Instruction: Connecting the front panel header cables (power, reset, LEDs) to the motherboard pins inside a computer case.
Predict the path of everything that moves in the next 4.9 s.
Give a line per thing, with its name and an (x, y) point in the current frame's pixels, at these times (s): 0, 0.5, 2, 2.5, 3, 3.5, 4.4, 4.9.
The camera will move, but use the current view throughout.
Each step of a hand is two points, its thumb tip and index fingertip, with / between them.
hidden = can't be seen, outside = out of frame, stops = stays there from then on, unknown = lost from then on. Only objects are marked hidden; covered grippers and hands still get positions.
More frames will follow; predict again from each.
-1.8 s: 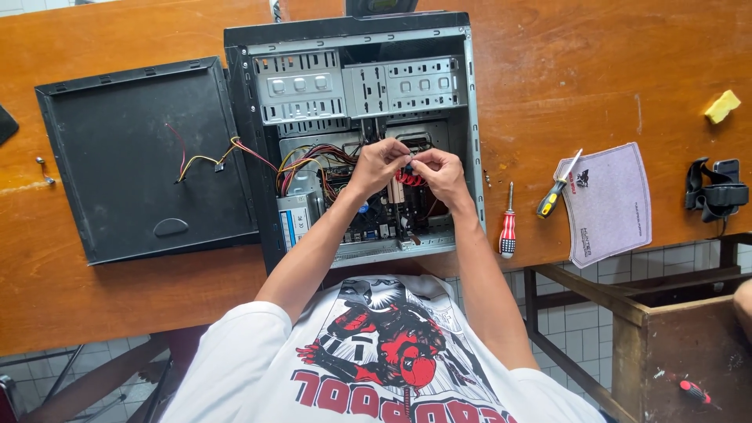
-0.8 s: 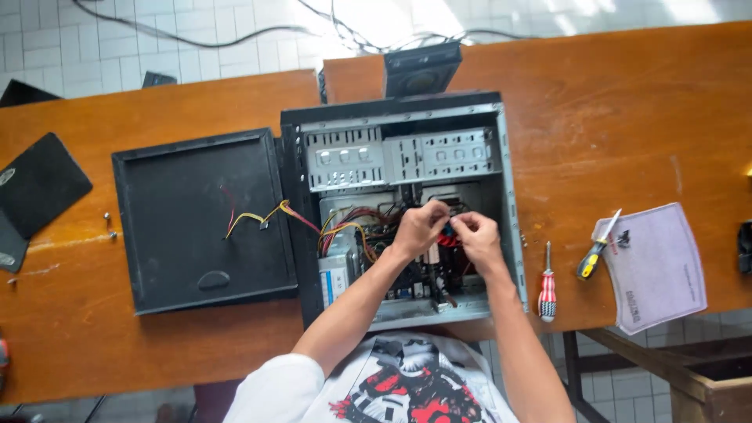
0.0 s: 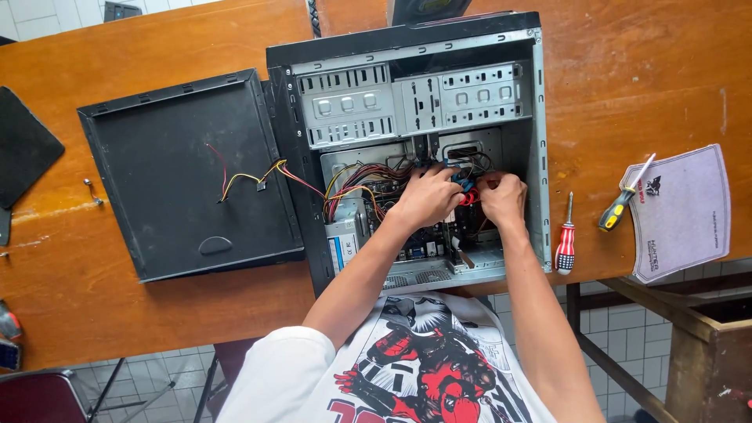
left hand: (460, 196)/(458, 195) (459, 195)/(458, 194) (460, 194)/(456, 195) (462, 192)/(459, 194) (471, 182)/(475, 174) (474, 183)/(478, 176) (474, 178)/(475, 176) (475, 177)/(472, 174)

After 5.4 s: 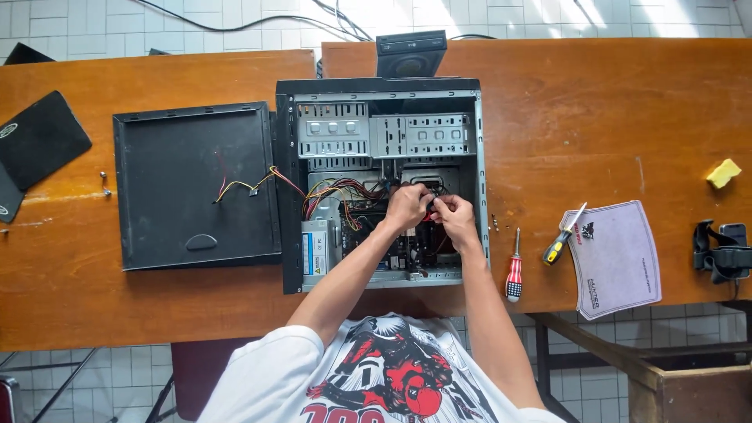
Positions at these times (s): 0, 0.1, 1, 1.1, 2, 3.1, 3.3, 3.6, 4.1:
left hand: (431, 196)/(430, 196) (432, 196)/(430, 196) (430, 222)/(426, 218) stops

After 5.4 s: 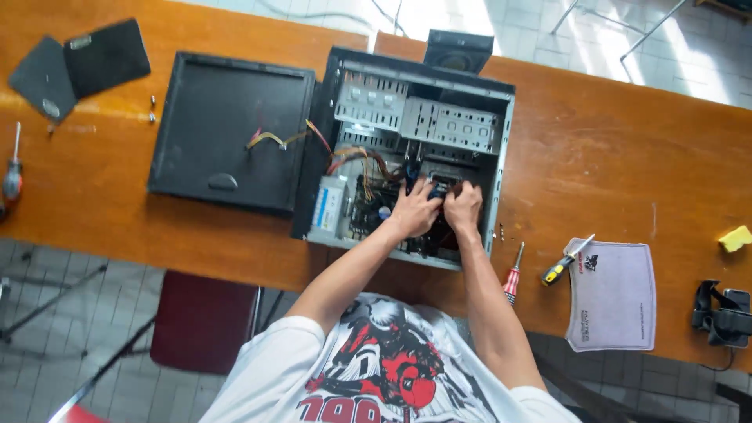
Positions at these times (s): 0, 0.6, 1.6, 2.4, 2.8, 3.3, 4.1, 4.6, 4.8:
left hand: (437, 213)/(439, 202) (413, 224)/(432, 204) (427, 214)/(434, 200) stops

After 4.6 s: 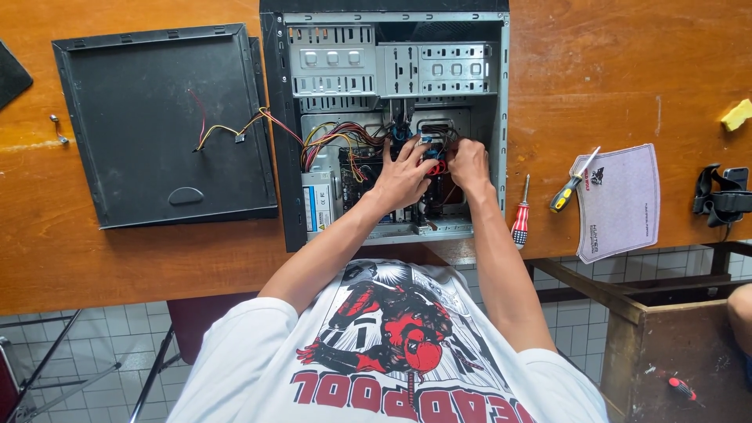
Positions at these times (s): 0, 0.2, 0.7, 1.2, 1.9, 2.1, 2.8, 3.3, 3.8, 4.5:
left hand: (427, 182)/(436, 163) (428, 182)/(436, 163) (426, 182)/(435, 164) (426, 182)/(435, 164) (428, 182)/(435, 162) (439, 160)/(438, 150) (440, 144)/(439, 145) (441, 141)/(445, 140) (442, 143)/(444, 141) (440, 144)/(442, 145)

